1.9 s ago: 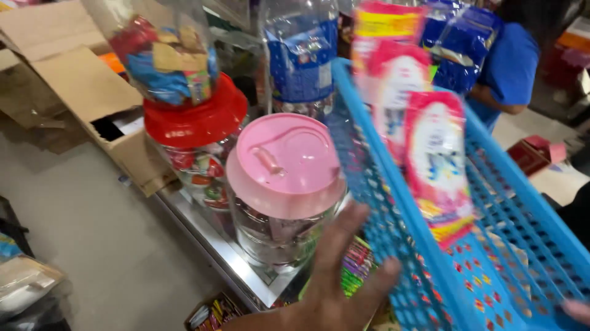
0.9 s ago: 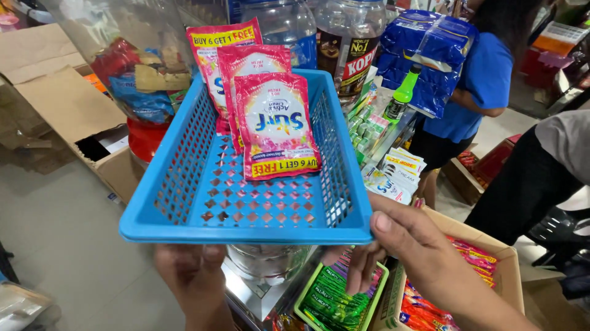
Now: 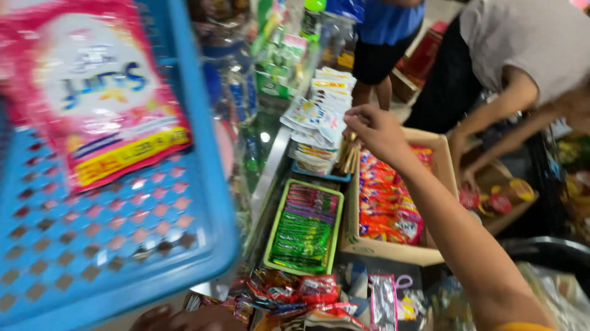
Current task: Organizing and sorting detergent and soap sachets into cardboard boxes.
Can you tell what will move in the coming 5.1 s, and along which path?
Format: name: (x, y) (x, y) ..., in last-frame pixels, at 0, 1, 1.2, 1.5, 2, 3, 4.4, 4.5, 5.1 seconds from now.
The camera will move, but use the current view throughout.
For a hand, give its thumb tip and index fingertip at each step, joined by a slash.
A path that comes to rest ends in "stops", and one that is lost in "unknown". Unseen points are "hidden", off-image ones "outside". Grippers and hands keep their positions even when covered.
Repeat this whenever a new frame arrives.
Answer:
white Surf sachet strip: (313, 120) (332, 208) (334, 220) (338, 236) (305, 235) (333, 233) (376, 195) (385, 181) (346, 209)
lilac-handled scissors: (403, 283) (403, 283) (403, 283) (403, 283) (403, 283) (425, 263) (357, 274) (355, 275) (349, 282)

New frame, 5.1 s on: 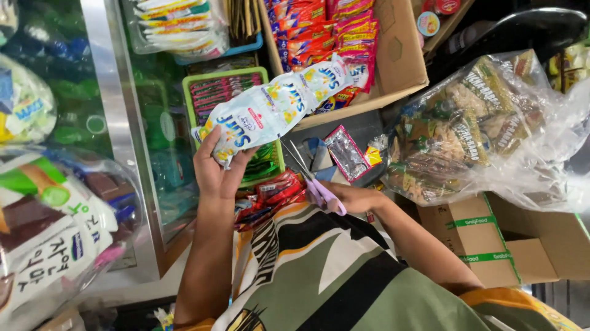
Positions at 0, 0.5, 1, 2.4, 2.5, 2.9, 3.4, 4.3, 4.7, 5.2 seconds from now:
white Surf sachet strip: (272, 109) (292, 111) (290, 111) (315, 102) (315, 102) (288, 102) (264, 123) (257, 129) (255, 130) (250, 127)
white Surf sachet: hidden hidden hidden (238, 136) (217, 151) stops
lilac-handled scissors: (313, 184) (309, 159) (304, 160) (307, 181) (317, 179) (324, 176) (310, 179) (309, 159) (306, 155) (301, 152)
left hand: (214, 128)/(228, 107) (240, 131)/(242, 119) (236, 130)/(240, 119) (249, 122)/(229, 115) (285, 121)/(269, 126) (273, 108)/(274, 102) (242, 129)/(250, 99) (227, 136)/(236, 116) (225, 137)/(232, 116) (220, 136)/(227, 116)
right hand: (323, 204)/(314, 201) (316, 188)/(295, 166) (312, 174)/(303, 181) (319, 201)/(311, 202) (324, 200)/(319, 206) (329, 197)/(323, 198) (319, 193)/(311, 198) (311, 170)/(309, 178) (308, 168)/(308, 175) (308, 163)/(306, 173)

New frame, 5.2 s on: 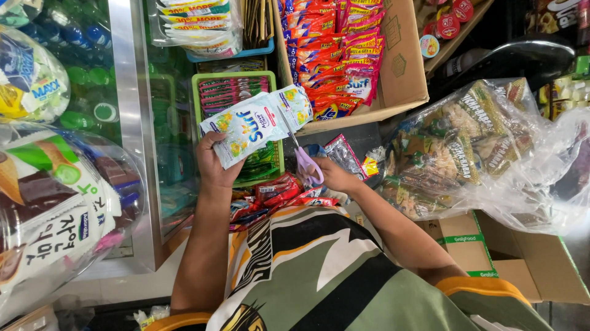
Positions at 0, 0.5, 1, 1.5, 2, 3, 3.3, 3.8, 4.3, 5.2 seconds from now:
white Surf sachet strip: (251, 125) (247, 133) (246, 136) (236, 149) (248, 153) (283, 160) (279, 161) (243, 133) (275, 154) (360, 92)
white Surf sachet: (214, 143) (214, 143) (214, 143) (214, 143) (214, 143) (286, 150) (280, 156) (246, 129) (275, 154) (356, 92)
white Surf sachet: hidden hidden (304, 84) (304, 84) (304, 84) (304, 84) (304, 84) (325, 104) (294, 154) (385, 92)
lilac-handled scissors: (301, 154) (295, 147) (296, 145) (316, 153) hidden hidden hidden (293, 226) stops
left hand: (221, 134)/(231, 115) (221, 142)/(231, 124) (224, 146)/(231, 128) (212, 155)/(219, 136) (211, 158)/(227, 137) (221, 142)/(260, 132) (255, 152)/(275, 140) (212, 130)/(239, 119) (233, 139)/(261, 129) (349, 108)/(365, 75)
right hand: (308, 168)/(306, 178) (300, 157)/(296, 170) (295, 149)/(296, 160) (324, 171)/(328, 152) (326, 149)/(327, 145) (287, 142)/(284, 124) (286, 141)/(287, 124) (318, 97)/(322, 84) (281, 133)/(277, 117) (352, 114)/(362, 77)

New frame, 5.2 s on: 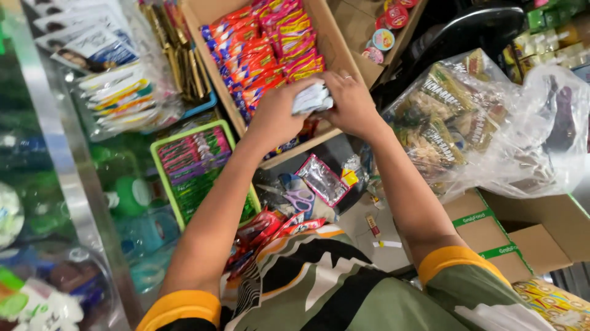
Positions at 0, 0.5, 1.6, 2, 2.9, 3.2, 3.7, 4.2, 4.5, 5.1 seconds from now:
white Surf sachet strip: (312, 98) (351, 141) (335, 153) (334, 149) (325, 165) (314, 153) (301, 151) (277, 140) (283, 141) (277, 154)
left hand: (310, 114)/(316, 80) (324, 153)/(322, 149) (309, 161)/(311, 147) (307, 148)/(308, 142) (306, 150)/(302, 148) (316, 158)/(314, 159) (336, 170)/(337, 167) (334, 155)/(337, 149) (341, 154)/(344, 145) (329, 169)/(330, 165)
right hand: (317, 119)/(316, 82) (326, 107)/(319, 97) (302, 113)/(301, 109) (299, 106)/(295, 98) (292, 111)/(284, 99) (300, 109)/(293, 99) (310, 103)/(303, 102) (306, 133)/(299, 129) (311, 141)/(304, 130) (310, 138)/(310, 138)

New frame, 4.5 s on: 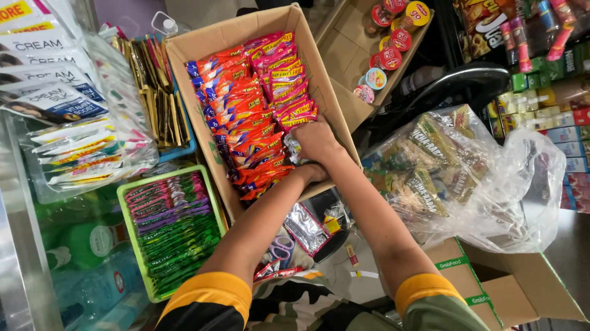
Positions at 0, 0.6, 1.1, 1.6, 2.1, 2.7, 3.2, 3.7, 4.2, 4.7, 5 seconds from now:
white Surf sachet strip: (293, 147) (284, 158) (409, 147) stops
bunch of red and assorted detergent sachets: (273, 270) (273, 270) (273, 270) (273, 270) (273, 270) (273, 270) (273, 270) (281, 240) (268, 239) (266, 252) (264, 248)
left hand: (331, 168)/(335, 160) (317, 182)/(318, 177) (278, 154)/(279, 153) (275, 155)/(274, 149) (253, 223)/(253, 215) (235, 245)/(234, 236) (229, 232)/(224, 219) (243, 278)/(244, 233) (236, 277)/(211, 248) (239, 260)/(236, 244) (242, 266)/(241, 247)
right hand: (305, 151)/(300, 139) (303, 148)/(303, 148) (308, 151)/(300, 142) (306, 145)/(303, 138) (291, 143)/(314, 113) (315, 102)/(325, 78) (331, 169)/(332, 165) (312, 252)/(314, 203) (305, 248)/(314, 197) (305, 259)/(304, 229) (302, 253)/(299, 220)

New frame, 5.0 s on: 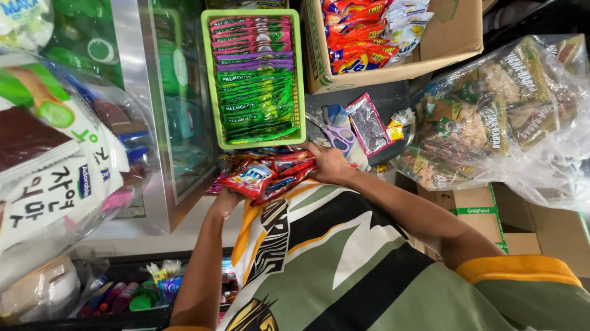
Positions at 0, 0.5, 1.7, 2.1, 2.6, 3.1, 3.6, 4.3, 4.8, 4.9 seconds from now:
bunch of red and assorted detergent sachets: (269, 175) (273, 178) (292, 63) (309, 23) (304, 23) outside stops
silver sachet with pink edges: (367, 124) (367, 124) (367, 124) (367, 124) (367, 124) (367, 124) (378, 99) outside stops
left hand: (251, 195)/(248, 179) (260, 185)/(258, 170) (282, 107)/(263, 65) (300, 58)/(293, 42) (297, 51)/(246, 50) (276, 87)/(224, 49) (257, 125)/(240, 100) (244, 139)/(240, 129) (233, 160)/(240, 152) (222, 169)/(228, 160)
right hand: (306, 176)/(301, 144) (309, 183)/(291, 159) (394, 38)/outside (361, 32)/(353, 3) (360, 23)/outside (337, 163)/(356, 137) (403, 112)/(396, 103) (281, 83)/(279, 67) (243, 173)/(235, 162) (230, 180)/(221, 169)

